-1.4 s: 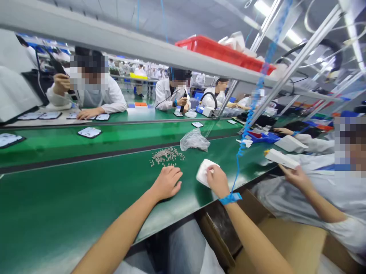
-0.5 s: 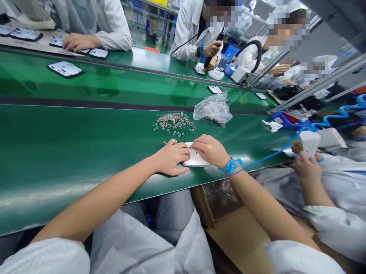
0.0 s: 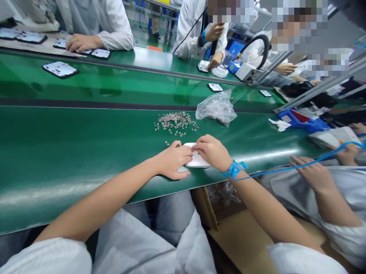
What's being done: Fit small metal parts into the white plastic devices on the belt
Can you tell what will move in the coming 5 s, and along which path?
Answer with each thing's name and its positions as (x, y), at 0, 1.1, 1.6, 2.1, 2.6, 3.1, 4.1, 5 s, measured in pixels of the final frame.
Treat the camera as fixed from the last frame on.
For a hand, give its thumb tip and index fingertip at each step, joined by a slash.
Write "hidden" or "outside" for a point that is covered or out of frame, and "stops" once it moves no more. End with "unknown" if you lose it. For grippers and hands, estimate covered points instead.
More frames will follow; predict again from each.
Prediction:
white plastic device: (196, 155) (197, 155) (197, 155) (197, 160) (84, 159) (70, 151) stops
left hand: (189, 173)/(191, 164) (190, 174)/(189, 165) (191, 172)/(187, 164) (190, 179)/(185, 171) (76, 177)/(77, 172) (176, 145)/(178, 144) (170, 131)/(171, 131) (173, 134)/(176, 134)
right hand: (195, 147)/(193, 150) (199, 146)/(196, 142) (194, 148)/(196, 146) (190, 149)/(193, 145) (161, 141)/(162, 143) (201, 115)/(202, 115) (189, 120)/(188, 121) (188, 119)/(188, 119)

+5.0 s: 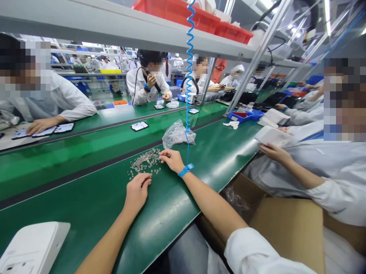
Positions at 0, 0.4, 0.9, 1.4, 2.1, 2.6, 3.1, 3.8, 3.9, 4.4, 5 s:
white plastic device: hidden hidden hidden hidden (220, 155) hidden hidden (190, 178) (189, 178) (187, 184) (184, 186)
left hand: (148, 179)/(152, 177) (149, 181)/(153, 181) (149, 181)/(153, 181) (148, 180)/(152, 174) (151, 180)/(153, 180) (156, 181)/(156, 180) (152, 184)/(156, 180) (186, 194)/(181, 183) (186, 196)/(179, 189) (181, 195)/(175, 194) (181, 195)/(175, 193)
right hand: (159, 157)/(159, 156) (161, 158)/(159, 161) (160, 157)/(159, 158) (158, 158)/(158, 161) (161, 159)/(156, 160) (151, 173)/(149, 171) unknown

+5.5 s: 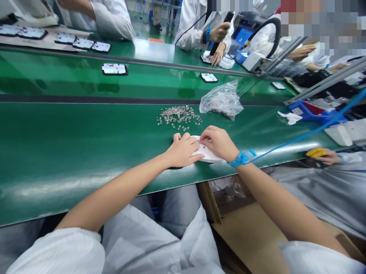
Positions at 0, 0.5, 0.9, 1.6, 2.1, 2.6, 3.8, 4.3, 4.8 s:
white plastic device: (206, 149) (204, 149) (204, 147) (204, 148) (204, 147) (207, 148) (187, 151) (61, 144) (53, 142)
left hand: (203, 154)/(195, 152) (198, 141)/(194, 137) (198, 140)/(193, 139) (197, 140)/(193, 139) (198, 142)/(192, 140) (193, 141)/(191, 139) (166, 152)/(162, 157) (47, 140)/(37, 145) (175, 131)/(183, 126)
right hand: (202, 140)/(201, 142) (203, 141)/(197, 142) (206, 143)/(200, 141) (207, 142)/(201, 137) (202, 141)/(201, 136) (223, 127)/(220, 123) (224, 121)/(221, 120) (220, 123)/(217, 122) (198, 109)/(198, 114)

